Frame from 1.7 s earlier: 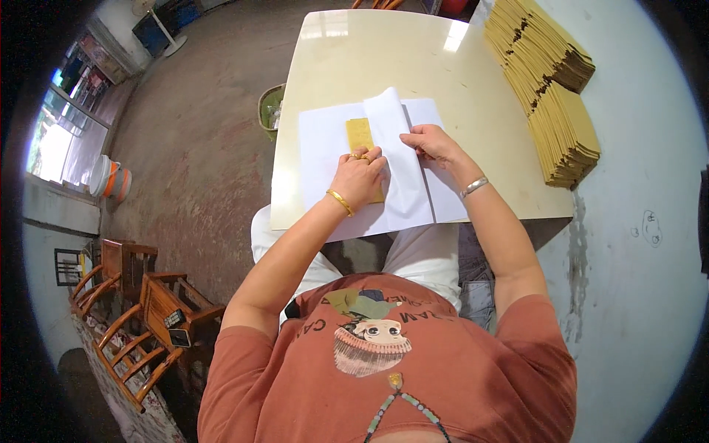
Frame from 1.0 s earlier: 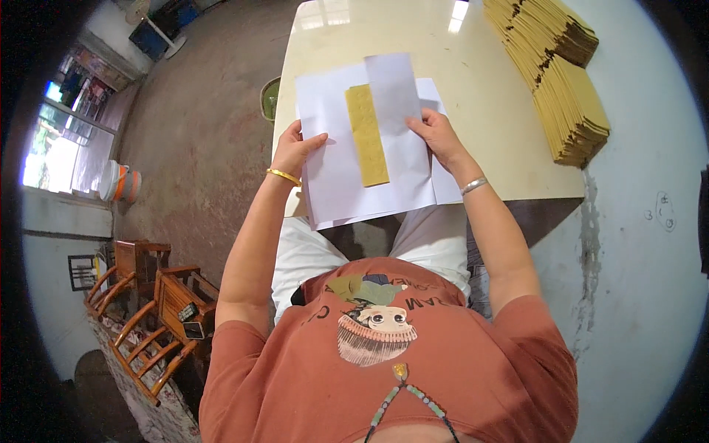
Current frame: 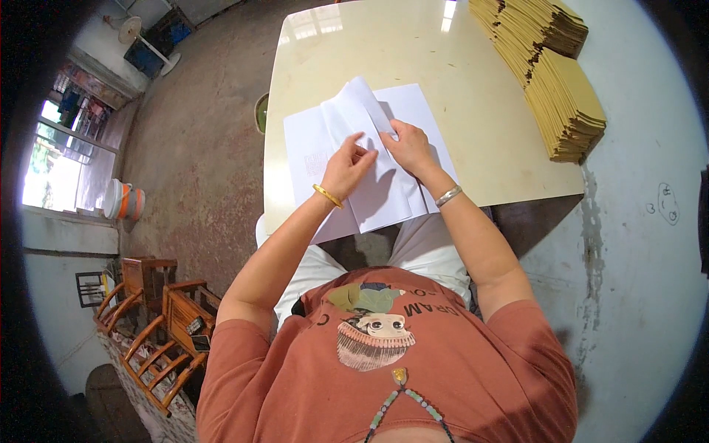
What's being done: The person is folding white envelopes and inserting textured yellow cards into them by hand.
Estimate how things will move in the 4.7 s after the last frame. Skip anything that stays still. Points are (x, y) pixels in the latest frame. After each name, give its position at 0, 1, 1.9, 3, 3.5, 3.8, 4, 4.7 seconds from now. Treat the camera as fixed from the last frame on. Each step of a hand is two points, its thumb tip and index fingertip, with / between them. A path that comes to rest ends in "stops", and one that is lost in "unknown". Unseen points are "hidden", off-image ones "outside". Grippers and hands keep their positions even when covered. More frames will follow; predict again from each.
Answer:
white paper envelope: (360, 155) (359, 159) (361, 147) (362, 151) (361, 153) (354, 157) (354, 158) (379, 153)
textured yellow card: (576, 85) (576, 85) (576, 85) (574, 82) (577, 89) (528, 78) (389, 138) (340, 134)
left hand: (374, 155)/(363, 135) (369, 181)/(360, 140) (349, 156)/(347, 147) (347, 161)/(345, 153) (351, 160)/(352, 156) (344, 163)/(342, 157) (345, 169)/(345, 156) (375, 170)/(374, 157)
right hand: (379, 134)/(393, 137) (374, 145)/(393, 137) (379, 128)/(379, 120) (569, 100)/(574, 102) (586, 109)/(584, 100) (521, 84)/(523, 91) (405, 172)/(395, 155) (396, 160)/(393, 146)

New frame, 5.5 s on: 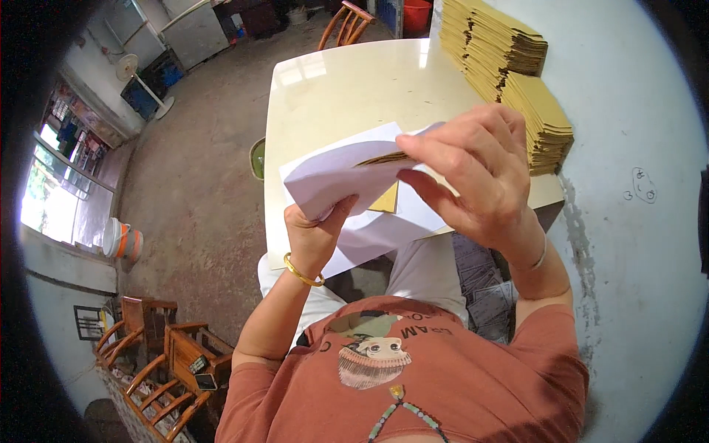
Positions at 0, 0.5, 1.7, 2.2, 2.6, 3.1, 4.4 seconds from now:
white paper envelope: (343, 177) (355, 216) (350, 220) (358, 221) (362, 210) (342, 190) (364, 211)
textured yellow card: (384, 159) (354, 191) (351, 192) (353, 202) (354, 211) hidden hidden
left hand: (352, 198)/(348, 191) (340, 206)/(339, 196) (335, 208)/(332, 198) (349, 214)/(345, 198) (346, 215)/(346, 201) (347, 211)/(342, 208) (354, 218)/(356, 208)
right hand: (416, 173)/(408, 145) (398, 225)/(402, 227) (392, 229)/(390, 226) (418, 240)/(395, 226) (405, 209)/(396, 205) (376, 186)/(361, 174) (370, 239)/(351, 232)

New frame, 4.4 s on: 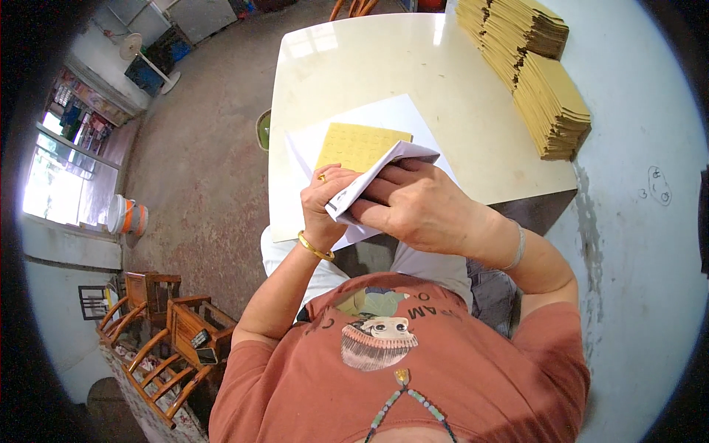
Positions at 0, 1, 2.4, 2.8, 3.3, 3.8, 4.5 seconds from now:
white paper envelope: (371, 183) (390, 188) (388, 196) (390, 210) (382, 218) (366, 213) (352, 216)
left hand: (361, 190)/(363, 180) (370, 206)/(371, 196) (373, 208)/(377, 197) (377, 220)/(380, 207) (370, 233)/(375, 217) (366, 226)/(369, 211) (340, 164)/(345, 165)
right hand: (377, 213)/(357, 205) (389, 159)/(377, 166) (432, 191)/(439, 183) (439, 206)/(445, 202) (426, 216)/(418, 212) (402, 193)/(390, 182) (398, 194)/(403, 196)

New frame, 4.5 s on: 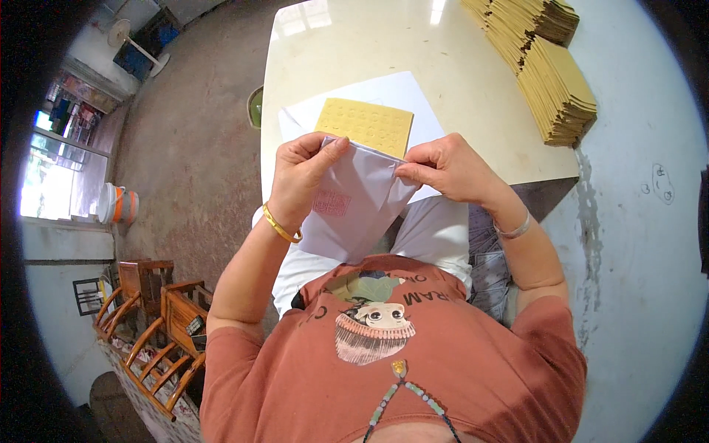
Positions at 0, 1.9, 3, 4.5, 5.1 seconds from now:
white paper envelope: (352, 197) (397, 134) (354, 178) (369, 168) (362, 149)
left hand: (339, 142)/(344, 143) (356, 156)/(357, 144) (347, 168)/(354, 153) (356, 171)/(360, 161) (354, 166)/(355, 155)
right hand: (401, 174)/(405, 176) (448, 157)/(448, 134) (403, 216)/(393, 201) (401, 188)/(397, 176) (405, 162)/(390, 155)

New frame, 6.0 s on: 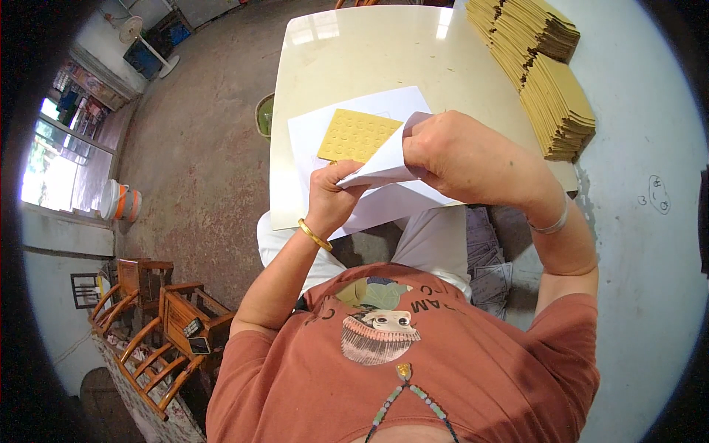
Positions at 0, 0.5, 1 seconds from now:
white paper envelope: (383, 158) (381, 159) (366, 143)
right hand: (420, 171)/(412, 167) (418, 177)/(413, 171) (406, 154)/(384, 113)

